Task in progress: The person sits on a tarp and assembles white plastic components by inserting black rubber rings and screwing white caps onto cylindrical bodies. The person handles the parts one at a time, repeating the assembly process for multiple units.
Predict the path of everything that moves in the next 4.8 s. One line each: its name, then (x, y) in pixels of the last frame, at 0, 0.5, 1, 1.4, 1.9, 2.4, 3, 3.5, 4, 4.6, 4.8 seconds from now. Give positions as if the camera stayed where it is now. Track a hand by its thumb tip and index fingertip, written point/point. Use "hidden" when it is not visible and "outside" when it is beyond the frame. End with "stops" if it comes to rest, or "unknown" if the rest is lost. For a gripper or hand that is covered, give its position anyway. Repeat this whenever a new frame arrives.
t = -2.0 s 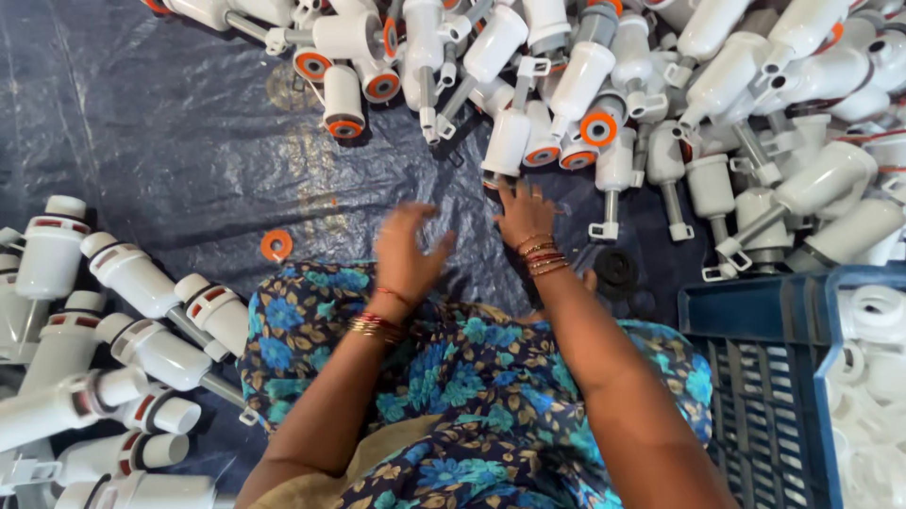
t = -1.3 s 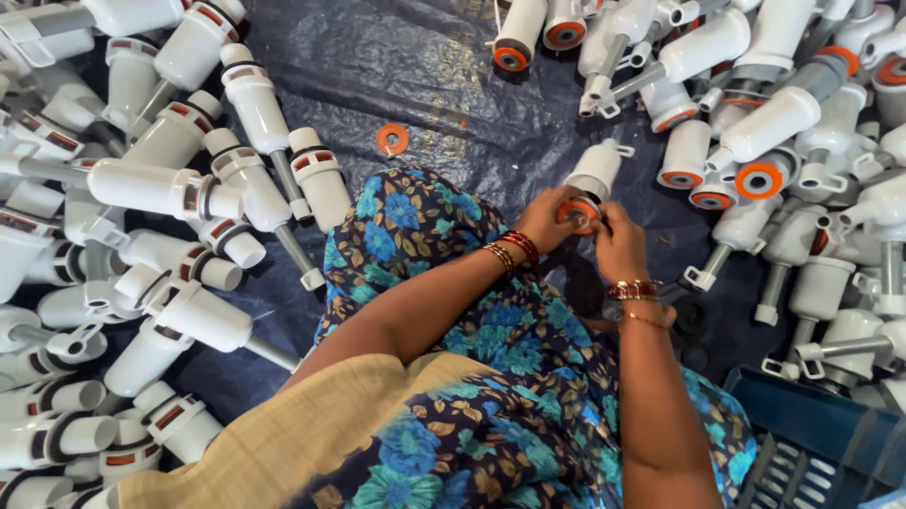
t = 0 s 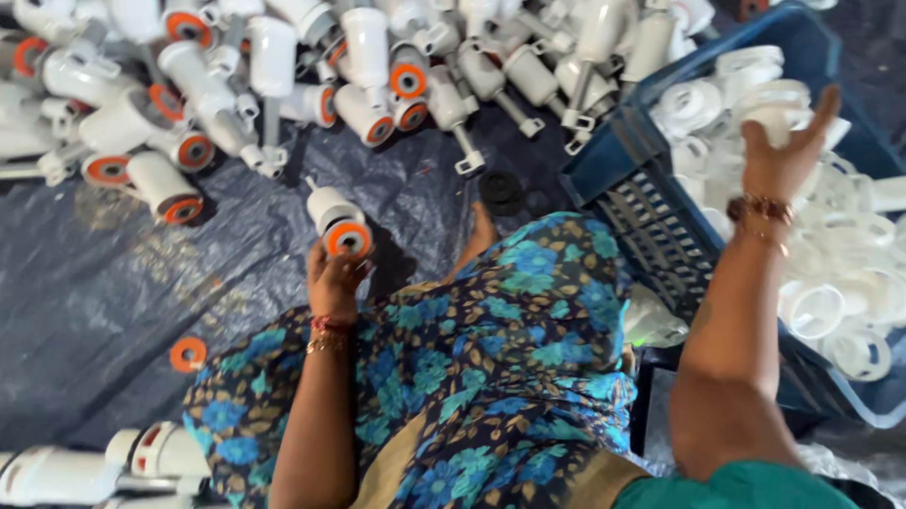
white cylindrical valve body with orange seal: (337, 219) (354, 200) (325, 176) (334, 187) (330, 190) (321, 188) (316, 189) (312, 190) stops
white slotted cap with threaded neck: (774, 112) (393, 227) (354, 214) (367, 233) (360, 241) (347, 238) (342, 235) (335, 238) stops
left hand: (341, 252)/(335, 233) (378, 235)/(379, 215) (333, 202)/(344, 191) (356, 222)/(352, 209) (353, 227)/(343, 215) (338, 218)/(340, 206) (335, 221)/(329, 210) (323, 221)/(319, 209) stops
right hand: (743, 130)/(836, 95) (394, 241)/(394, 199) (362, 202)/(354, 183) (365, 220)/(359, 205) (351, 231)/(352, 212) (342, 223)/(339, 207) stops

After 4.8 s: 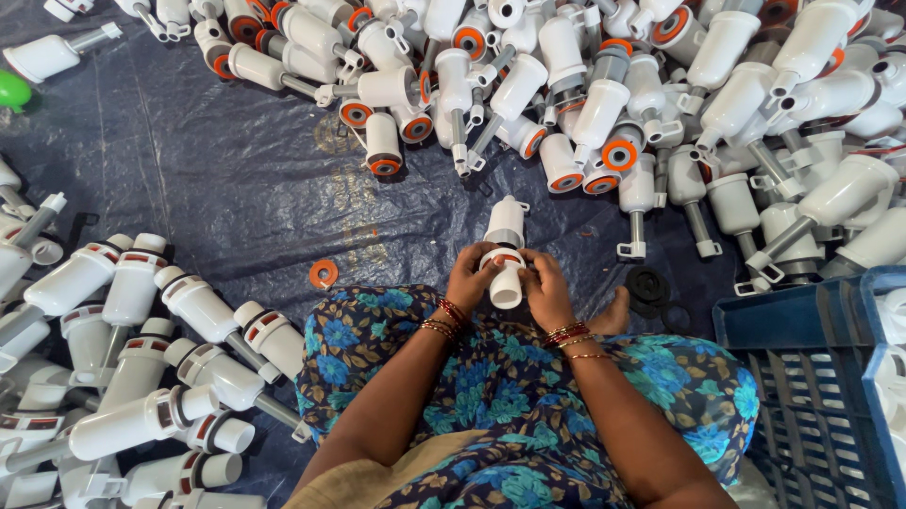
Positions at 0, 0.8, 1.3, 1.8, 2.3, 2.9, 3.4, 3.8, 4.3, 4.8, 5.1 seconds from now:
white cylindrical valve body with orange seal: (505, 223) (506, 222) (502, 219) (506, 220) (505, 228) (501, 237) (508, 246) (506, 245) (496, 237) (485, 221) (473, 212)
white slotted cap with threaded neck: (504, 279) (509, 265) (498, 259) (514, 259) (512, 286) (505, 302) (507, 309) (506, 310) (493, 303) (483, 287) (468, 278)
left hand: (504, 256)/(500, 245) (492, 250)/(497, 241) (477, 246)/(486, 242) (498, 261)/(496, 241) (507, 277)/(500, 256) (503, 286)/(505, 266) (509, 293)/(510, 275) (507, 293)/(507, 275) (492, 285)/(494, 271) (481, 272)/(479, 256) (465, 262)/(469, 249)
right hand: (519, 270)/(519, 253) (526, 260)/(526, 250) (509, 265)/(517, 249) (530, 257)/(529, 239) (517, 274)/(523, 254) (501, 286)/(513, 269) (507, 291)/(515, 279) (503, 288)/(515, 277) (491, 282)/(501, 274) (485, 270)/(495, 256) (468, 262)/(479, 249)

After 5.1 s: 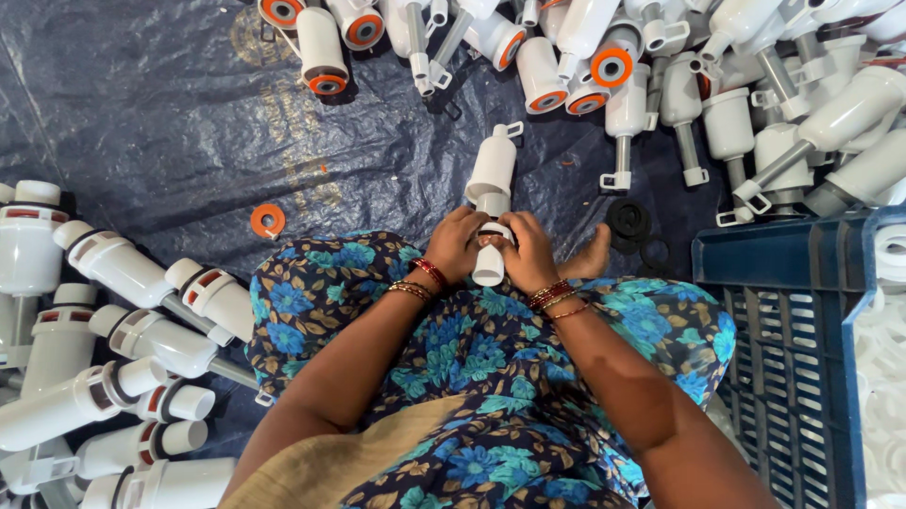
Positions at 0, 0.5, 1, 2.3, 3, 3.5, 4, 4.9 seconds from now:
white cylindrical valve body with orange seal: (491, 173) (485, 175) (490, 210) (444, 203) (443, 193) (445, 188) (440, 172) (440, 164)
white slotted cap with threaded neck: (490, 256) (483, 241) (563, 211) (453, 261) (450, 247) (445, 240) (438, 225) (438, 216)
left hand: (485, 236)/(489, 221) (476, 213)/(475, 201) (490, 282)/(497, 265) (436, 243)/(444, 225) (427, 239)/(429, 216) (420, 231)/(430, 217) (407, 217)/(421, 204) (409, 215)/(417, 204)
right hand: (489, 236)/(500, 218) (486, 210)/(492, 198) (599, 202)/(585, 200) (469, 255)/(473, 230) (470, 242)/(474, 220) (466, 245)/(469, 225) (461, 233)/(466, 214) (455, 224)/(457, 212)

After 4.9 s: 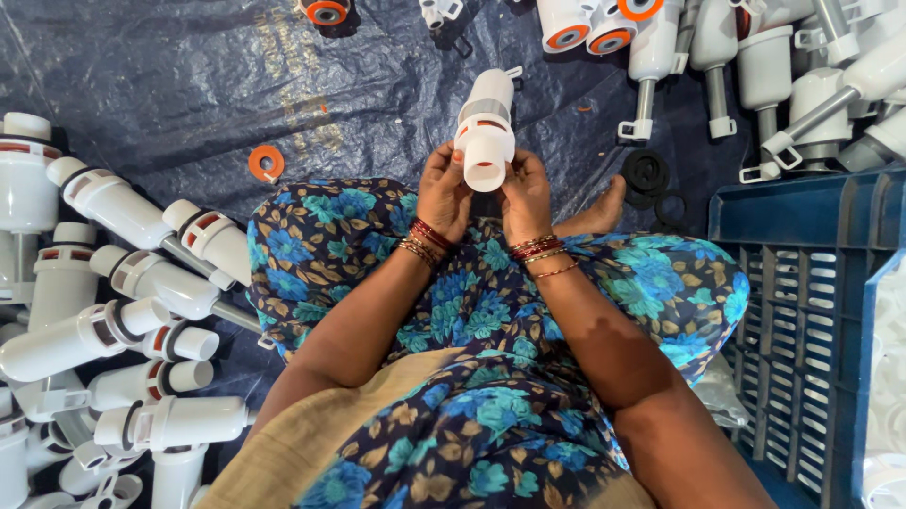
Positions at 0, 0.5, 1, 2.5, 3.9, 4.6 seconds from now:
white cylindrical valve body with orange seal: (490, 99) (493, 103) (491, 119) (496, 127) (486, 110) (481, 108)
white slotted cap with threaded neck: (484, 154) (492, 183) (485, 210) (543, 159) (499, 190) (495, 185)
left hand: (457, 152)/(462, 142) (481, 169)/(476, 144) (482, 191)/(485, 174) (490, 193)/(493, 179) (492, 177)/(494, 152) (491, 173)/(481, 152)
right hand: (503, 162)/(504, 151) (496, 173)/(503, 146) (486, 198)/(496, 171) (566, 165)/(576, 149) (510, 174)/(516, 157) (505, 173)/(513, 153)

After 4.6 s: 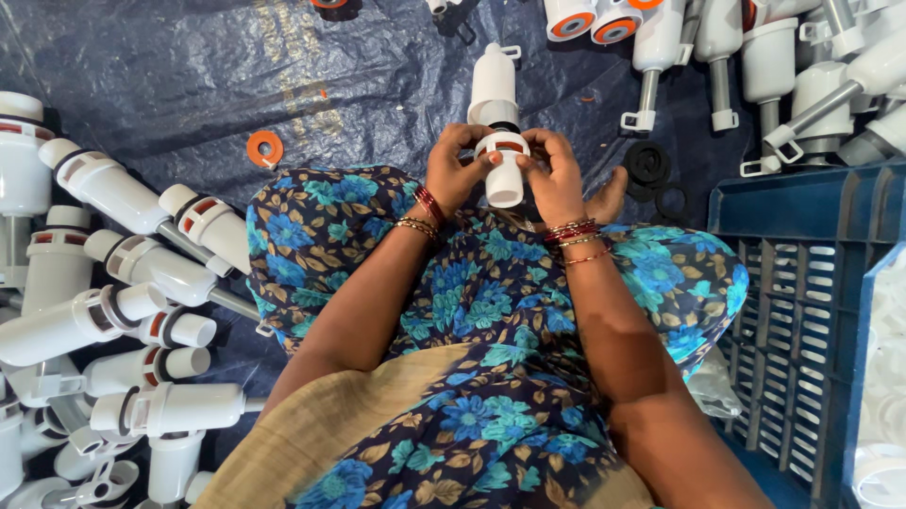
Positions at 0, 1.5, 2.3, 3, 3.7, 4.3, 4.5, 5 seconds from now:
white cylindrical valve body with orange seal: (493, 91) (503, 149) (498, 142) (534, 157) (531, 146) (547, 171) (551, 188) (545, 188)
white slotted cap with threaded neck: (504, 168) (497, 246) (493, 215) (406, 145) (463, 105) (485, 131) (495, 135) (499, 135)
left hand: (501, 156)/(491, 135) (492, 232)/(498, 210) (501, 255)/(492, 182) (340, 153)/(426, 126) (490, 107)/(486, 82) (528, 139)/(515, 108) (538, 154)/(527, 118) (549, 147)/(533, 109)
right hand: (515, 156)/(522, 137) (499, 240)/(508, 208) (511, 211)/(514, 195) (542, 198)/(555, 125) (515, 186)/(538, 93) (504, 191)/(549, 109) (508, 216)/(554, 129) (495, 213)/(537, 123)

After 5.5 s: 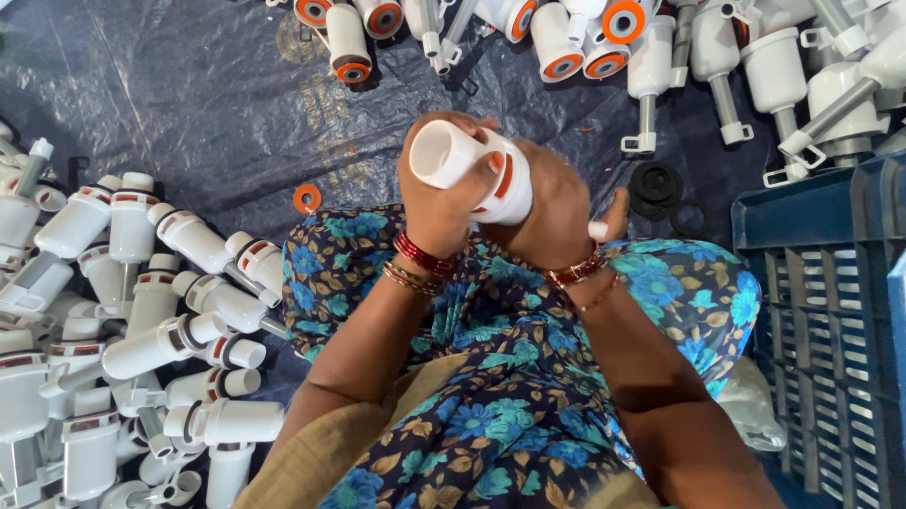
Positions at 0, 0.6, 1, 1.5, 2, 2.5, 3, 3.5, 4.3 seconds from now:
white cylindrical valve body with orange seal: (512, 192) (494, 221) (497, 217) (501, 176) (482, 182) (478, 189) (479, 175) (464, 163) (461, 202)
white slotted cap with threaded neck: (456, 161) (464, 175) (465, 167) (458, 147) (445, 141) (437, 161) (446, 136) (413, 129) (430, 184)
left hand: (496, 164)/(472, 139) (496, 196)/(484, 152) (489, 189)/(476, 146) (503, 153)/(469, 114) (480, 149)/(456, 114) (473, 161)/(449, 131) (482, 140)/(458, 106) (437, 122)/(415, 96) (465, 211)/(453, 184)
right hand: (478, 208)/(501, 145) (474, 258)/(466, 180) (474, 242)/(475, 167) (458, 187)/(482, 136) (454, 200)/(480, 133) (437, 203)/(476, 144) (439, 183)/(474, 132) (436, 179)/(476, 112) (435, 240)/(440, 175)

